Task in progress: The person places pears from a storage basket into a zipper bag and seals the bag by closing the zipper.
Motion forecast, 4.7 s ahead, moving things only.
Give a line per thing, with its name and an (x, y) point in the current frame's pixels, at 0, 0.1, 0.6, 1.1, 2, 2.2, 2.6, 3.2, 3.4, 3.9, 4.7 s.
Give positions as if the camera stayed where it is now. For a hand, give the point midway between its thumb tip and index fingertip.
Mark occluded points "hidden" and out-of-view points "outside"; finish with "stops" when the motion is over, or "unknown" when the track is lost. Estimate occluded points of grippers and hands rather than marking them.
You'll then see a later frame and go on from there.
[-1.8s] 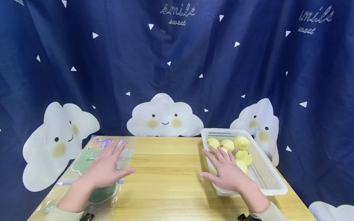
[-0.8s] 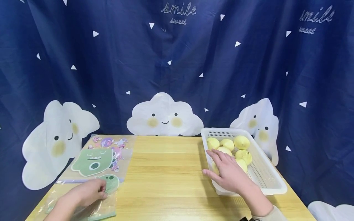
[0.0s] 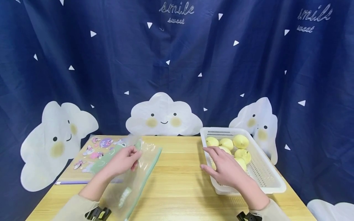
clear zipper bag with green cartoon print: (123, 178) (129, 174) (151, 158) (164, 158) (169, 164) (170, 163) (175, 150) (172, 150) (173, 151) (172, 152) (169, 155)
left hand: (138, 156) (142, 150) (157, 132) (164, 131) (173, 131) (174, 129) (157, 122) (160, 125) (162, 125) (165, 125) (168, 126)
right hand: (201, 157) (201, 156) (190, 151) (183, 153) (187, 148) (187, 145) (208, 137) (197, 141) (196, 138) (197, 134) (230, 131)

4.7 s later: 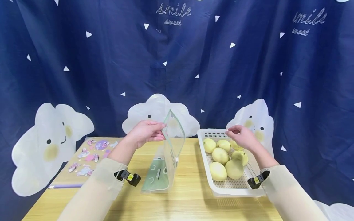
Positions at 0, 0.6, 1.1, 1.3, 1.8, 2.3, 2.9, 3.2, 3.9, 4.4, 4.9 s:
clear zipper bag with green cartoon print: (166, 157) (165, 156) (165, 156) (164, 155) (164, 153) (164, 154) (167, 157) (166, 155) (163, 152) stops
yellow pear: (236, 145) (235, 142) (234, 142) (233, 137) (220, 119) (196, 109) (184, 123) (181, 128) (155, 169) (153, 169) (151, 169)
left hand: (165, 128) (166, 128) (166, 127) (166, 126) (166, 123) (167, 122) (168, 121) (167, 117) (161, 111) stops
right hand: (227, 132) (232, 139) (235, 140) (233, 135) (222, 115) (197, 106) (183, 119) (185, 116) (217, 122) (227, 135) (232, 145)

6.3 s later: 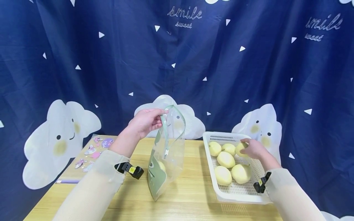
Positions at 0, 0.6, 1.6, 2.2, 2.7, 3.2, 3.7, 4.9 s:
yellow pear: (243, 150) (233, 129) (207, 115) (187, 119) (189, 130) (171, 157) (174, 158) (170, 160)
right hand: (241, 146) (232, 127) (206, 114) (186, 118) (188, 126) (211, 120) (218, 133) (219, 174)

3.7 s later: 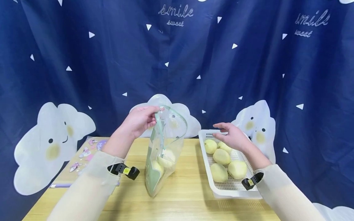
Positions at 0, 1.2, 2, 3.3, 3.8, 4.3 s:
yellow pear: (218, 173) (217, 173) (217, 173) (209, 127) (200, 121) (191, 116)
right hand: (213, 131) (214, 172) (217, 175) (209, 130) (201, 124) (191, 119)

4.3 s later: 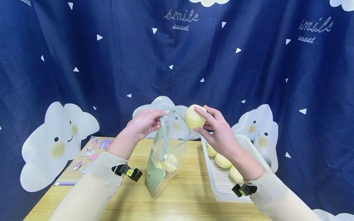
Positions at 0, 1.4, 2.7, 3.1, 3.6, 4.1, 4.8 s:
yellow pear: (170, 163) (167, 167) stops
yellow pear: (196, 117) (174, 158) stops
yellow pear: (238, 174) (238, 174) (239, 173) (239, 174) (238, 173) (240, 164) (224, 136)
right hand: (195, 121) (202, 128) (231, 165) (233, 169) (235, 172) (238, 163) (223, 136)

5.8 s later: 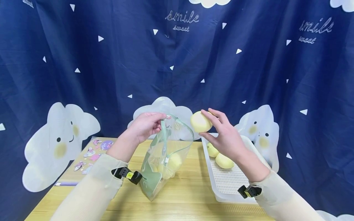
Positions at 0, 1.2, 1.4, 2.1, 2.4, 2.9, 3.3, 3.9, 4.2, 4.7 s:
clear zipper bag with green cartoon print: (164, 157) (162, 157) (162, 157) (162, 156) (161, 156) (160, 156) (160, 155) (169, 157) (178, 157) (175, 158)
yellow pear: (174, 161) (173, 163) (173, 164) (171, 164) (171, 164) (172, 161) (173, 159) (174, 155) (182, 153) (178, 160)
yellow pear: (201, 122) (173, 129) (171, 147) (172, 153) (173, 153) (172, 151) (173, 151) (177, 139) (183, 137) (182, 147)
left hand: (167, 118) (164, 116) (163, 116) (161, 115) (161, 115) (161, 115) (161, 116) (157, 115) (156, 117) (156, 128)
right hand: (201, 124) (172, 129) (176, 124) (191, 133) (183, 147) (165, 164) (166, 160) (197, 127) (203, 120) (202, 129)

